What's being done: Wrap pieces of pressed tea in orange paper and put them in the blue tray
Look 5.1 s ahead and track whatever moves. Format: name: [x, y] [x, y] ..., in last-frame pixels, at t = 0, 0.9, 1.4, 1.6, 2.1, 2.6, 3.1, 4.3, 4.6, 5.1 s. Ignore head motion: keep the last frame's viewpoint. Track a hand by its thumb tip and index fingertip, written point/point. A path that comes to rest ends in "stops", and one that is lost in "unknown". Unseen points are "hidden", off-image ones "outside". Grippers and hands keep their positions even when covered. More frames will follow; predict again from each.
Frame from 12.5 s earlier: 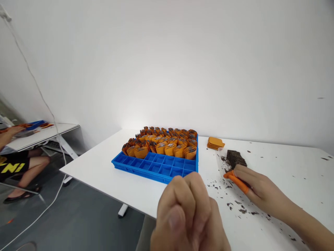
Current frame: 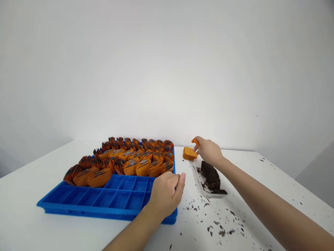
orange paper wrapper: hidden hidden [187, 150] [182, 157] [192, 177] [195, 193] [200, 201] [191, 188] [190, 189] [190, 191]
piece of pressed tea: hidden hidden hidden hidden hidden hidden hidden [205, 172] [201, 180] [191, 188]
left hand: [183, 173]/[182, 190] [182, 177]/[176, 189] [181, 176]/[178, 185] [182, 173]/[179, 168] [192, 180]/[187, 167] [200, 193]/[201, 197] [206, 205]/[197, 208] [200, 191]/[190, 184] [201, 192]/[191, 185] [199, 194]/[194, 185]
right hand: [198, 146]/[193, 142] [189, 155]/[191, 152] [192, 150]/[189, 149] [191, 160]/[187, 161] [194, 186]/[203, 181] [194, 204]/[202, 201] [199, 202]/[200, 191] [215, 166]/[216, 171] [207, 176]/[207, 180] [198, 187]/[203, 184]

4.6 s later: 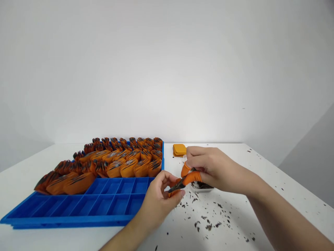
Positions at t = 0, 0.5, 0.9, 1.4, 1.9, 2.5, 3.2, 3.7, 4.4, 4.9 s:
orange paper wrapper: [175, 188] [174, 191] [174, 191] [174, 181] [176, 185] [68, 186] [72, 189] [75, 185] [91, 185] [95, 184]
piece of pressed tea: [184, 179] [175, 188] [172, 189] hidden hidden hidden hidden hidden hidden hidden
left hand: [186, 191]/[177, 184] [184, 193]/[179, 185] [182, 194]/[181, 181] [177, 181]/[181, 181] [175, 187]/[181, 189] [70, 186]/[64, 194] [71, 186]/[61, 196] [74, 184]/[71, 192] [94, 184]/[83, 194] [91, 182]/[83, 187]
right hand: [191, 174]/[190, 179] [181, 186]/[187, 183] [181, 183]/[177, 185] [183, 174]/[181, 168] [185, 183]/[184, 175] [189, 179]/[186, 168] [193, 187]/[188, 174] [194, 187]/[190, 176] [196, 187]/[192, 177] [198, 176]/[201, 174]

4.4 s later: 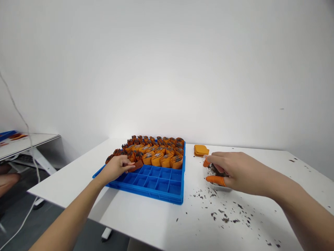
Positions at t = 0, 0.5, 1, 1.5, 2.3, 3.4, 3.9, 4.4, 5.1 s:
orange paper wrapper: hidden hidden hidden hidden [207, 149] hidden [205, 170] [205, 181] [210, 186]
left hand: [137, 164]/[130, 170] [134, 163]/[130, 166] [198, 170]/[199, 169] [197, 171]/[201, 170] [206, 153]/[205, 149] unknown
right hand: [211, 176]/[209, 169] [214, 169]/[217, 169] [227, 180]/[232, 181] [237, 183]/[236, 185] [239, 185]/[239, 185] [241, 186]/[243, 185] [220, 179]/[220, 169] [216, 183]/[222, 185] [222, 192]/[222, 181]

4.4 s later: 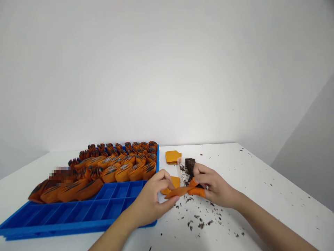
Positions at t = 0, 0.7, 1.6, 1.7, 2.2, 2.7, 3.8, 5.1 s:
orange paper wrapper: [179, 192] [185, 197] [180, 192] [180, 190] [179, 190] [178, 191] [182, 189] [182, 190]
piece of pressed tea: hidden hidden [196, 175] [195, 173] [185, 183] [181, 187] hidden hidden
left hand: [178, 195]/[175, 195] [184, 200]/[184, 201] [187, 196]/[178, 191] [187, 196]/[178, 191] [187, 197]/[177, 190] [186, 199]/[178, 190] [180, 195]/[182, 174] [179, 192]/[183, 191]
right hand: [190, 192]/[196, 191] [197, 201]/[196, 187] [199, 171]/[205, 176] [201, 169]/[208, 177] [194, 178]/[201, 187] [189, 186]/[196, 193] [191, 187]/[196, 188] [185, 191]/[186, 190]

